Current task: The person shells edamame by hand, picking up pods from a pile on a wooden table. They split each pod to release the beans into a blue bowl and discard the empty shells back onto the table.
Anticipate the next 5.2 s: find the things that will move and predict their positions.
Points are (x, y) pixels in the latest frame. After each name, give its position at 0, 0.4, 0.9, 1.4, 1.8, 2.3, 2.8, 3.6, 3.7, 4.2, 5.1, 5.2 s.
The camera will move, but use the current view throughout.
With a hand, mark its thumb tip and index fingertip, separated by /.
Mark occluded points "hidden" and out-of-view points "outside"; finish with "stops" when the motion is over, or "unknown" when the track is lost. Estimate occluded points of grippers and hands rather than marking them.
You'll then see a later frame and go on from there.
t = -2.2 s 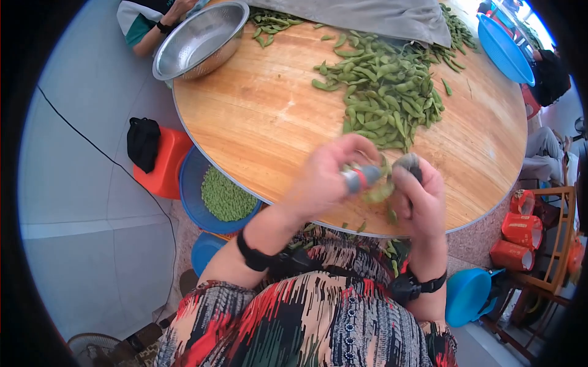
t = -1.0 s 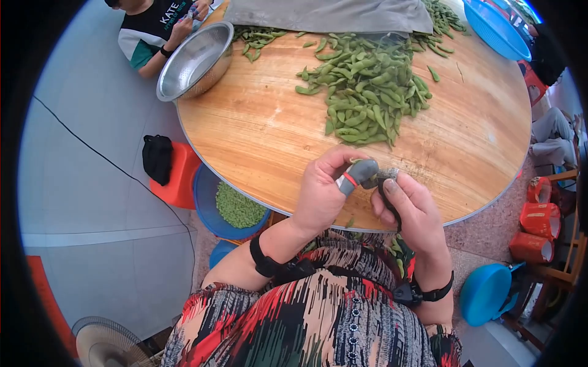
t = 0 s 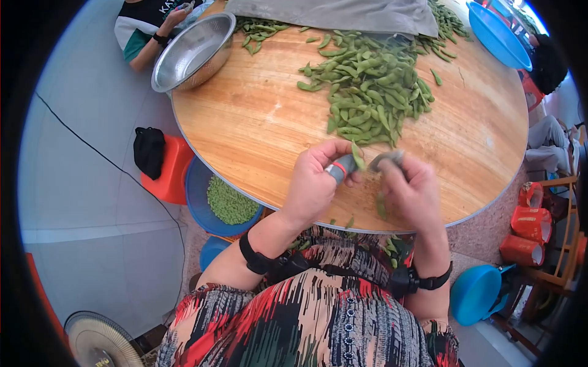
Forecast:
green edamame pod: (358, 156) (371, 254) hidden hidden hidden hidden hidden hidden hidden hidden hidden hidden
green edamame pod: hidden (393, 145) (399, 154) (401, 166) (380, 166) (386, 183) (375, 187) (380, 173) (380, 173) hidden hidden hidden
left hand: (356, 162)/(360, 155) (379, 195)/(387, 183) (399, 178)/(409, 161) (393, 161)/(395, 154) (378, 146)/(377, 133) (387, 165)/(387, 165) (388, 176)/(391, 174) (367, 166)/(380, 148) (367, 224)/(390, 211) (382, 169)/(390, 161) (378, 171)/(377, 170) (377, 171)/(375, 170)
right hand: (378, 167)/(374, 169) (405, 154)/(417, 158) (407, 167)/(410, 171) (405, 169)/(398, 167) (427, 162)/(422, 165) (401, 178)/(387, 187) (393, 183)/(381, 184) (403, 169)/(396, 167) (400, 168)/(400, 157) (394, 177)/(381, 181) (397, 187)/(381, 192) (395, 186)/(379, 192)

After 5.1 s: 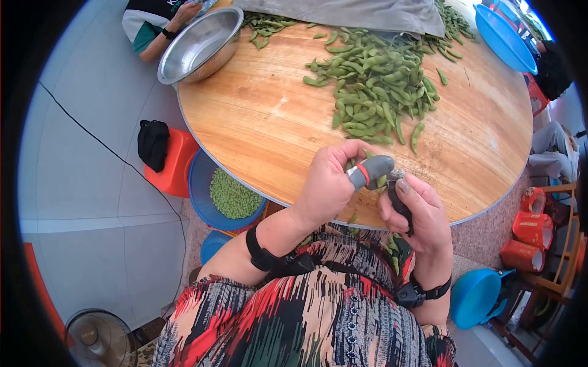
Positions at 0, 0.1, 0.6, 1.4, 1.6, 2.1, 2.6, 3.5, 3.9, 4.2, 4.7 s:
green edamame pod: (379, 177) (377, 177) (375, 166) (392, 217) (402, 228) hidden hidden hidden hidden hidden hidden
green edamame pod: (400, 131) (400, 131) (400, 131) (401, 131) (410, 151) (386, 164) (385, 172) (395, 196) (396, 225) hidden hidden
green edamame pod: hidden hidden hidden hidden hidden hidden hidden hidden hidden (376, 140) (362, 151)
left hand: (382, 165)/(382, 165) (381, 166)/(379, 165) (388, 183)/(391, 173) (379, 220)/(392, 214) (391, 210)/(398, 194) (392, 166)/(388, 164) (396, 178)/(400, 171) (384, 197)/(399, 185) (365, 155)/(370, 147) (328, 125)/(340, 124) (336, 128)/(339, 117)
right hand: (400, 182)/(385, 187) (399, 182)/(383, 187) (389, 185)/(377, 185) (410, 147)/(416, 145) (419, 166)/(414, 168) (400, 185)/(393, 198) (397, 185)/(390, 189) (404, 185)/(401, 193) (406, 189)/(398, 196) (389, 149)/(401, 146) (373, 159)/(388, 162)

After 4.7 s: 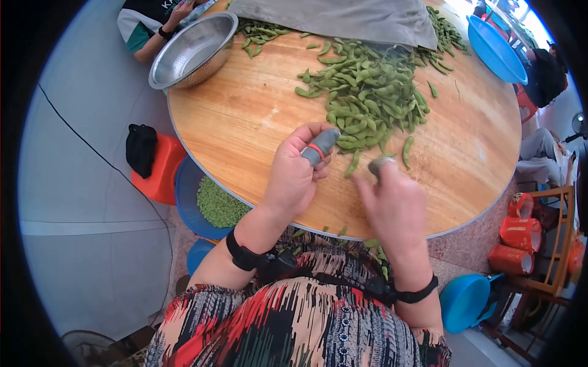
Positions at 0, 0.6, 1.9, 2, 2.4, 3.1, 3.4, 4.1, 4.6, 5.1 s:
green edamame pod: (353, 164) (360, 166) (379, 175) (379, 175) (380, 187) hidden hidden hidden hidden hidden
green edamame pod: hidden (386, 157) (386, 157) (386, 157) (386, 157) (386, 157) (394, 154) (382, 181) (387, 170) (382, 173)
left hand: (328, 141)/(332, 130) (357, 175)/(361, 170) (382, 190)/(387, 175) (383, 193)/(393, 176) (367, 201)/(396, 154) (333, 141)/(337, 135) (355, 159)/(359, 154) (385, 167)/(379, 160) (395, 183)/(392, 177) (391, 189)/(396, 173)
right hand: (364, 173)/(378, 175) (378, 194)/(371, 199) (396, 189)/(386, 189) (395, 190)/(385, 191) (388, 185)/(386, 188) (368, 205)/(378, 202) (391, 168)/(405, 167) (396, 194)/(387, 207) (394, 192)/(388, 197) (393, 189)/(390, 195)

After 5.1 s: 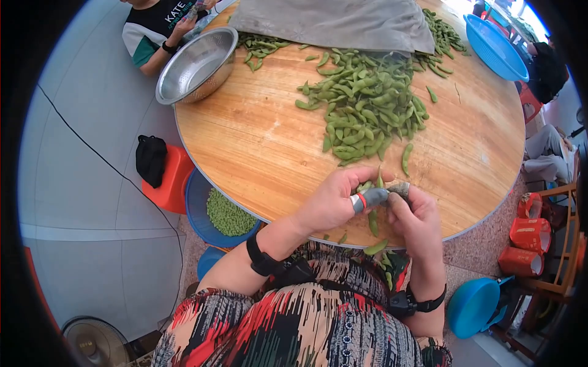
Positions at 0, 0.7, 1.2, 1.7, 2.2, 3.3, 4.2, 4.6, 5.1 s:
green edamame pod: (379, 182) (375, 211) (363, 202) (332, 216) hidden hidden hidden hidden hidden
green edamame pod: hidden hidden hidden hidden (372, 165) (369, 184) (367, 177) (351, 170) (366, 223)
left hand: (386, 197)/(393, 181) (375, 194)/(377, 185) (358, 207)/(361, 200) (322, 208)/(338, 203) (345, 201)/(351, 194) (363, 181)/(364, 173) (379, 190)/(379, 178) (365, 179)/(359, 162) (369, 216)/(367, 190)
right hand: (390, 197)/(387, 204) (384, 212)/(389, 211) (369, 213)/(371, 224) (361, 165)/(370, 159) (384, 169)/(390, 165) (387, 190)/(381, 209) (391, 186)/(386, 194) (396, 160)/(398, 157) (374, 201)/(376, 202)

